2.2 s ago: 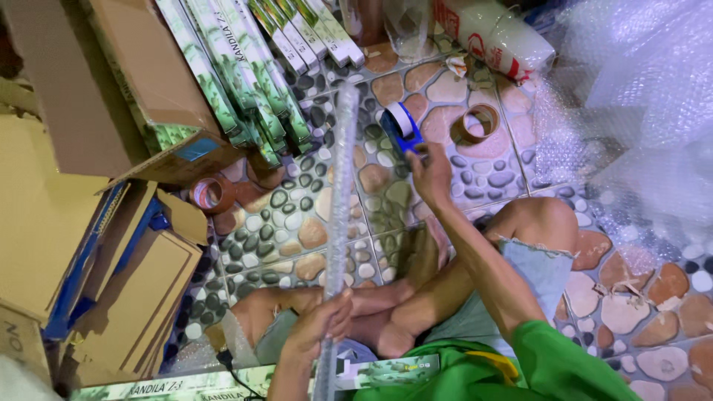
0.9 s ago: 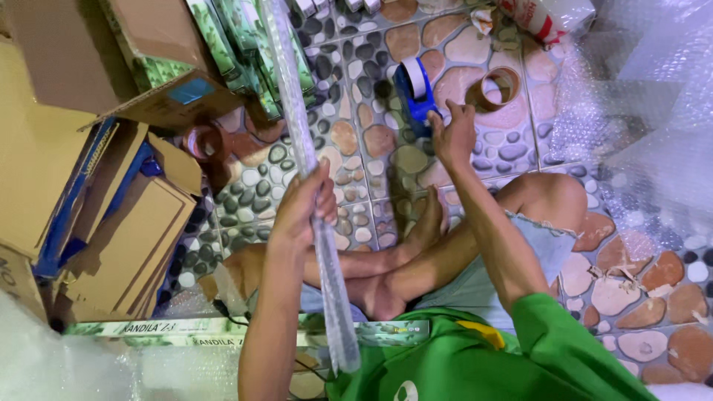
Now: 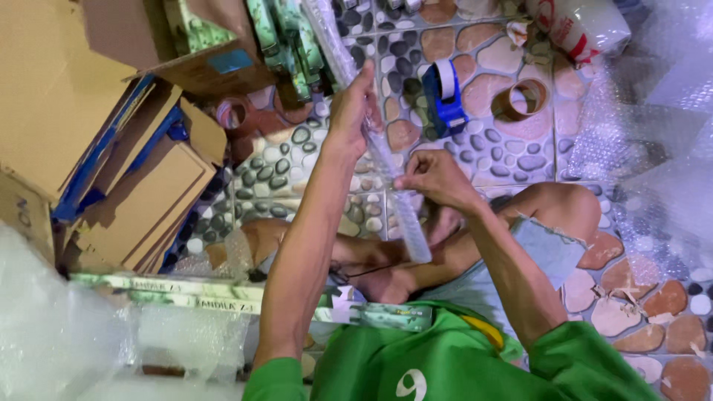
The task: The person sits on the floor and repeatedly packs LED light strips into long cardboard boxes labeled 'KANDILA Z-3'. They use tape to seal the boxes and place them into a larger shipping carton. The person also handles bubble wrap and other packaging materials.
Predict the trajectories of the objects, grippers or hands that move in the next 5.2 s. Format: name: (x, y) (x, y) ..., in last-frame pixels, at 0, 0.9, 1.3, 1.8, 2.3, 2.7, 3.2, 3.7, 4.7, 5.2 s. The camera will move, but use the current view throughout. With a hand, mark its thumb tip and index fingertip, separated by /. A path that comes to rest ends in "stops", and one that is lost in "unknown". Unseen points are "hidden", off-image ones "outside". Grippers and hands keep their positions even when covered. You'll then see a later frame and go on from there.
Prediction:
bubble-wrapped LED tube: (362, 111) (376, 166) (421, 181) (425, 189) (417, 210) (452, 232) (415, 280) (370, 216) (375, 230) (378, 245)
long green-white KANDILA Z-3 box: (206, 290) (196, 289) (166, 269) (126, 262) (121, 257) (141, 268) (205, 295) (191, 279) (169, 236) (163, 272)
left hand: (371, 66)/(367, 107) (330, 286)/(330, 261) (298, 229)/(301, 211) (244, 193)/(240, 182) (246, 190)/(201, 170) (258, 232)/(249, 229) (392, 287)/(400, 268) (333, 259)/(320, 240) (312, 241)/(306, 229) (350, 276)/(344, 254)
right hand: (393, 189)/(412, 187) (541, 261)/(539, 245) (586, 293)/(592, 266) (605, 290)/(595, 271) (571, 287)/(566, 289) (647, 306)/(655, 253) (444, 298)/(457, 281) (450, 242)/(454, 241) (575, 220)/(566, 217) (435, 240)/(435, 234)

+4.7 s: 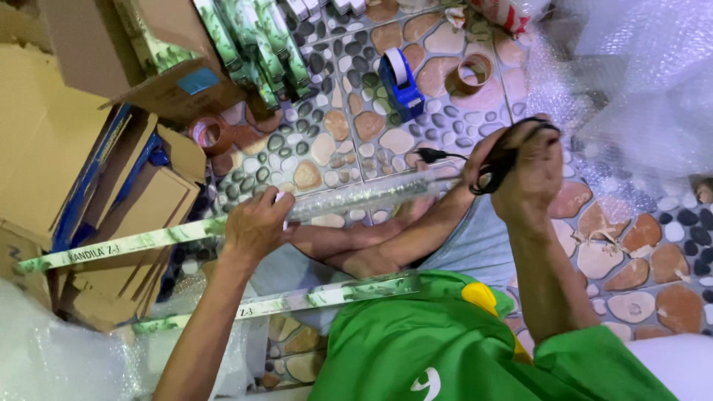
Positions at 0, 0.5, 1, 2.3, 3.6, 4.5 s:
bubble-wrapped LED tube: (345, 198) (352, 215) hidden hidden hidden hidden
long green-white KANDILA Z-3 box: (156, 238) (151, 261) (187, 268) (190, 225) (179, 254) (218, 257)
left hand: (294, 227)/(286, 214) (330, 245)/(321, 225) (355, 252)/(347, 226) (358, 264)/(347, 241) (352, 301)/(354, 293) (353, 285)/(356, 258)
right hand: (516, 154)/(509, 154) (403, 202)/(402, 195) (388, 225)/(383, 227) (385, 265)/(377, 260) (365, 291)/(361, 271) (387, 267)/(385, 270)

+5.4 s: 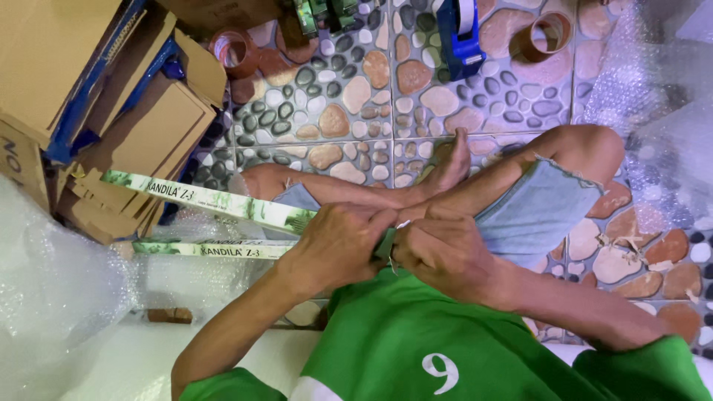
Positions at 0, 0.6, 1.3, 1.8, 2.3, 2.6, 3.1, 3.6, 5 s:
long green-white KANDILA Z-3 box: (245, 207) (265, 193) (254, 178) (345, 26) hidden hidden hidden hidden hidden
long green-white KANDILA Z-3 box: (273, 251) (273, 251) (273, 251) (273, 251) (262, 243) (258, 235) (275, 219) (296, 233) (296, 241)
left hand: (381, 265)/(392, 226) (417, 217)/(426, 199) (377, 201)/(394, 163) (363, 139)/(361, 110) (353, 270)/(360, 250) (364, 242)/(360, 220) (348, 236)/(346, 218) (396, 248)/(398, 220) (354, 249)/(367, 234)
right hand: (396, 240)/(422, 266) (441, 211)/(436, 196) (413, 190)/(426, 164) (434, 181)/(449, 154) unknown

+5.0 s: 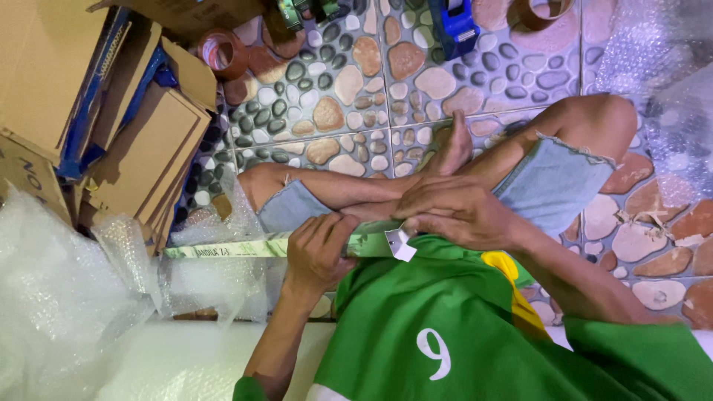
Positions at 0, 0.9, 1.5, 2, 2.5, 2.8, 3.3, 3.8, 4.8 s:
long green-white KANDILA Z-3 box: (284, 244) (297, 248) (304, 229) (210, 151) (134, 83) stops
black LED tube with cord: hidden hidden hidden (498, 174) (423, 242) (431, 241) (431, 241) (431, 241) (426, 237)
strip of clear bubble wrap: hidden hidden hidden (192, 255) (201, 239) (303, 170) (334, 136) (371, 88) (380, 104)
left hand: (347, 246)/(358, 229) (370, 254)/(383, 237) (405, 250)/(418, 219) (337, 148)/(324, 146) (246, 214)/(247, 207) (424, 155)/(427, 126) (356, 173)/(329, 132) (346, 138)/(322, 95) (395, 260)/(404, 227)
right hand: (406, 228)/(396, 226) (621, 173)/(619, 171) unknown

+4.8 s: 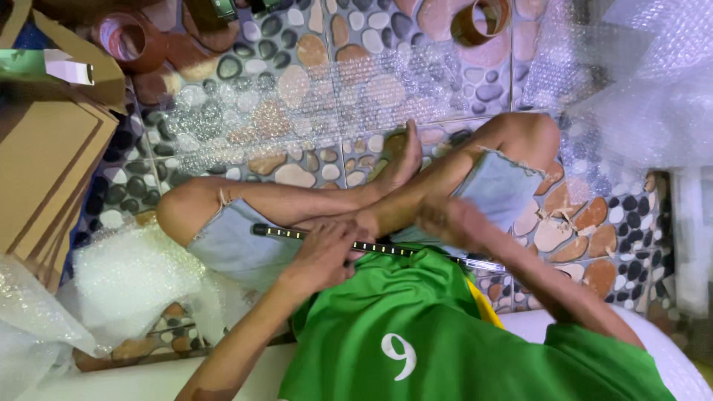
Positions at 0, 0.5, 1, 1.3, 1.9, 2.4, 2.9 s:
black LED tube with cord: (384, 248) (458, 208) (310, 118) (346, 117) (320, 129) (321, 133) (325, 127)
strip of clear bubble wrap: (334, 106) (334, 106) (334, 106) (334, 106) (334, 106) (312, 111) (320, 106)
left hand: (353, 274)/(361, 239) (456, 303)/(452, 222) (37, 262)/(62, 229) (167, 165)/(165, 167) (233, 159)/(227, 139) (328, 157)/(321, 130) (324, 124)/(318, 124)
right hand: (423, 232)/(420, 222) (461, 95)/(475, 80) (479, 51)/(486, 40) (398, 121)/(398, 103) (362, 137)/(361, 120) (361, 148)/(361, 146) (372, 118)/(371, 109)

